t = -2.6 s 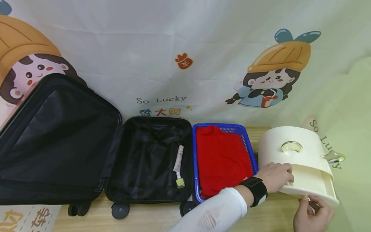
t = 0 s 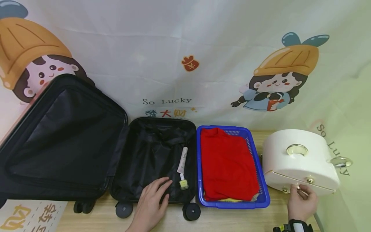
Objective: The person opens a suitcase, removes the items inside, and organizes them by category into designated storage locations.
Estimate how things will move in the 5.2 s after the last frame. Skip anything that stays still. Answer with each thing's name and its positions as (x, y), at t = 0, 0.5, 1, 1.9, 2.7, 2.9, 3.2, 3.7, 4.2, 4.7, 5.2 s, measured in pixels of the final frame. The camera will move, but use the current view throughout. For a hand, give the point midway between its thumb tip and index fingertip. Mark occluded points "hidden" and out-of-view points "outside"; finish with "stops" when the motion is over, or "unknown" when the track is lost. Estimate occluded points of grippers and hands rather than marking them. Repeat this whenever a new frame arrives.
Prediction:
cream middle drawer with gold knob: (300, 184) (304, 189) (306, 192) (309, 199) (309, 198) (309, 198) (309, 198) (309, 199) (315, 201) (311, 200) (310, 199)
small yellow bottle with white cap: (184, 183) (184, 183) (184, 183) (185, 184) (204, 167) (210, 161) (218, 155) (278, 180) (300, 200) (292, 198) (285, 197)
left hand: (167, 183) (168, 183) (169, 183) (180, 176) (185, 172) (191, 159) (213, 152) (268, 176) (288, 193) (278, 195) (273, 187)
right hand: (285, 181) (288, 191) unknown

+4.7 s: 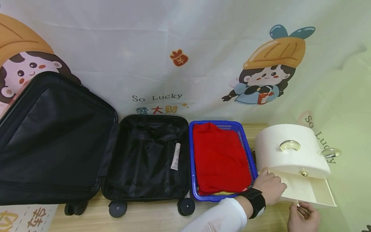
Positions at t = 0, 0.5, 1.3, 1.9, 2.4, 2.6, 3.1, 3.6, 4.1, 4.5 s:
cream middle drawer with gold knob: (300, 189) (299, 188) (294, 179) (292, 177) (294, 181) stops
cream bottom drawer with gold knob: hidden hidden (280, 185) (280, 185) (279, 182) (280, 183) (283, 186) (288, 187) (289, 193) (290, 193)
left hand: (269, 187) (264, 179) (193, 177) (163, 189) (163, 193) (164, 193) (163, 193) (164, 191) (161, 178) (167, 159)
right hand: (285, 197) (285, 197) (280, 179) (279, 177) (271, 179) (270, 179) (273, 182) (277, 183) (281, 190) (283, 186)

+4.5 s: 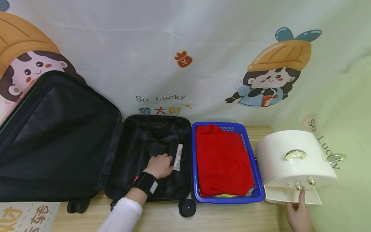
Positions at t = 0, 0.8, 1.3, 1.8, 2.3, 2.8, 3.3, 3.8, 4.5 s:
cream bottom drawer with gold knob: (292, 196) (292, 197) (292, 196) (292, 196) (294, 196) (296, 196) (295, 196) (292, 196) (286, 187)
pale pink tube with black cap: (178, 157) (182, 155) (186, 136) (240, 169) (270, 199) (276, 197) (285, 195) (284, 195) hidden
left hand: (169, 160) (178, 153) (178, 138) (225, 167) (253, 190) (263, 187) (266, 202) (215, 179) (144, 188)
right hand: (285, 189) (291, 200) (291, 200) (290, 198) (290, 199) (290, 198) (290, 198) (290, 198) (275, 183)

